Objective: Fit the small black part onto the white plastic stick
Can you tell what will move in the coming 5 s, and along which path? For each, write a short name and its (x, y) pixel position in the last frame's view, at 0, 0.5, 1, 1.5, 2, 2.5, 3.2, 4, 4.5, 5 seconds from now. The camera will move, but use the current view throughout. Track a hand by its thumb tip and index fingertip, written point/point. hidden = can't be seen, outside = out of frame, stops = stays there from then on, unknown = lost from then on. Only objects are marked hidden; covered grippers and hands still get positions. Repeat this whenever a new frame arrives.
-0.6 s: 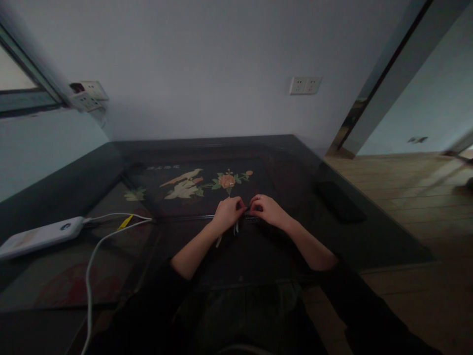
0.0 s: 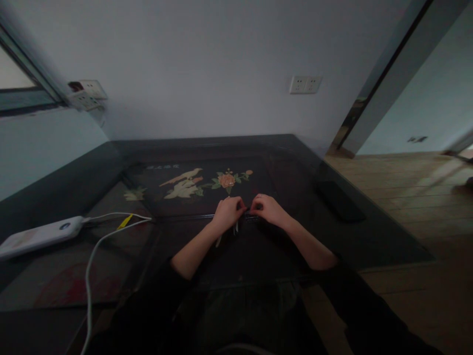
small black razor cartridge: hidden hidden hidden hidden hidden (247, 210) (249, 195) stops
left hand: (245, 208)/(243, 210) (244, 208)/(243, 210) (245, 208)/(243, 209) (245, 208)/(243, 209) (245, 209)/(243, 210) (245, 208)/(243, 210) (246, 196)/(243, 198) stops
right hand: (250, 213)/(252, 213) (251, 211)/(252, 210) (250, 214)/(252, 212) (249, 214)/(252, 211) (249, 214)/(253, 212) (249, 214)/(251, 210) (253, 194)/(254, 200) (255, 196)/(247, 205) (255, 191)/(255, 197) (253, 195)/(254, 197)

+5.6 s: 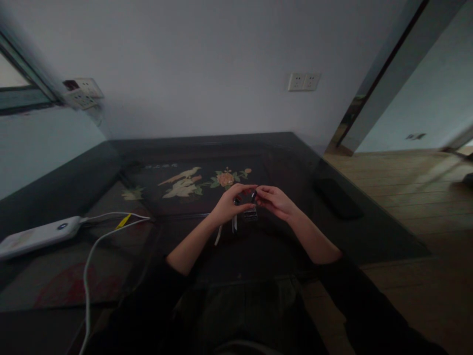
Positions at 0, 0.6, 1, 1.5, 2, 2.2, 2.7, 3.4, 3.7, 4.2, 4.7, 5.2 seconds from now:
black and silver razor handle: (235, 220) (235, 220) (235, 220) (224, 218) (223, 205) (225, 193) (233, 197) (234, 202) (234, 203) stops
small black razor cartridge: (253, 196) (254, 198) (233, 195) (224, 192) (223, 188) (224, 188) (230, 195) (235, 199) stops
left hand: (254, 206)/(256, 187) (256, 208)/(256, 193) (236, 203)/(233, 190) (229, 199)/(225, 187) (228, 196)/(222, 184) (229, 198)/(223, 185) (235, 204)/(231, 190) (238, 210)/(235, 192) stops
right hand: (255, 192)/(255, 194) (256, 192)/(256, 197) (244, 195)/(245, 201) (228, 208)/(238, 205) (235, 191)/(240, 201) (249, 182)/(245, 187) (249, 191)/(245, 199) (243, 203)/(240, 201) stops

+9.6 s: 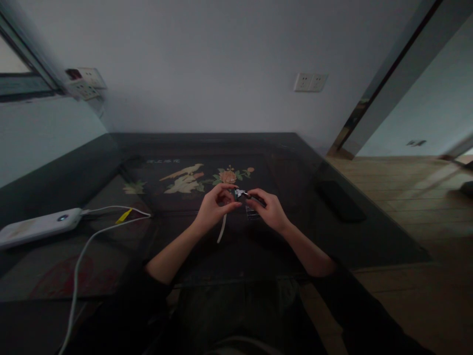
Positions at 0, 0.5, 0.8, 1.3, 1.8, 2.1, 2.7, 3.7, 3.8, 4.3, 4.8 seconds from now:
black and silver razor handle: (253, 198) (255, 201) (249, 208) (250, 209) (249, 209) (251, 206) (255, 203) (289, 199) (290, 203) (288, 208) (285, 212)
curved white plastic stick: (225, 220) (225, 220) (225, 220) (225, 220) (225, 220) (225, 220) (226, 218) (280, 212) (283, 211) (281, 212) (280, 213)
small black razor cartridge: (236, 194) (243, 184) (234, 192) (233, 194) (234, 193) (238, 189) (245, 183) (285, 180) (284, 185) (285, 190) (276, 196)
left hand: (241, 204)/(236, 189) (235, 196)/(234, 189) (236, 199)/(235, 190) (236, 197)/(235, 194) (236, 198)/(236, 190) (233, 195)/(234, 192) (229, 211)/(229, 206) (272, 208)/(274, 208) (275, 207)/(276, 207) (273, 205)/(271, 207) (272, 205)/(268, 206)
right hand: (246, 201)/(245, 198) (250, 194)/(246, 197) (243, 203)/(242, 206) (242, 207)/(241, 208) (242, 206)/(241, 205) (244, 201)/(245, 200) (248, 197)/(249, 195) (282, 192)/(285, 195) (282, 195)/(285, 199) (281, 202)/(286, 203) (277, 206)/(283, 206)

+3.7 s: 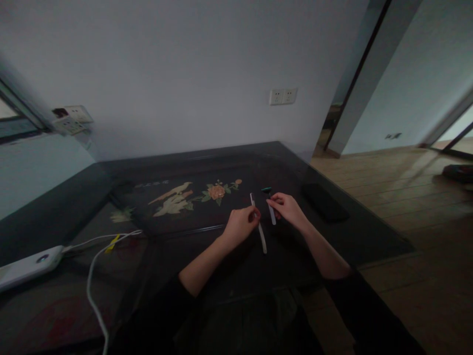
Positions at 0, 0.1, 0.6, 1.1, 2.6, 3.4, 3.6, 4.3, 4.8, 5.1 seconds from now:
black and silver razor handle: (271, 208) (271, 212) (272, 217) (269, 221) stops
small black razor cartridge: (266, 189) (266, 194) (268, 199) (261, 206) stops
clear plastic cartridge case: hidden hidden hidden hidden (240, 222) (280, 214) (280, 216) stops
left hand: (258, 218)/(260, 218) (261, 217)/(263, 217) (260, 215)/(259, 217) (259, 215)/(256, 216) (241, 231)/(240, 219) (283, 223)/(278, 209) (284, 224)/(277, 212) (255, 207)/(258, 205) (209, 202)/(209, 201) (215, 202)/(219, 196)
right hand: (267, 201)/(270, 204) (267, 204)/(271, 207) (268, 210)/(272, 211) (265, 215)/(270, 215) (266, 209)/(271, 210) (280, 198)/(282, 200) (279, 203)/(280, 204) (281, 203)/(278, 206) (278, 183)/(273, 186) (224, 197)/(224, 190)

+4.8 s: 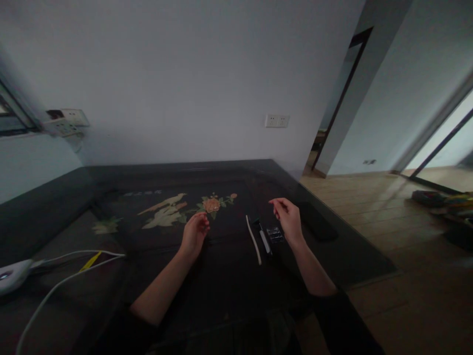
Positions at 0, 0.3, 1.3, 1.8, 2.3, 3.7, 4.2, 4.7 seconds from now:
left hand: (206, 216)/(205, 214) (212, 216)/(216, 210) unknown
right hand: (274, 200)/(269, 202) (222, 211)/(222, 204) (205, 244)/(205, 245) (205, 230)/(210, 242) (207, 223)/(213, 244) unknown

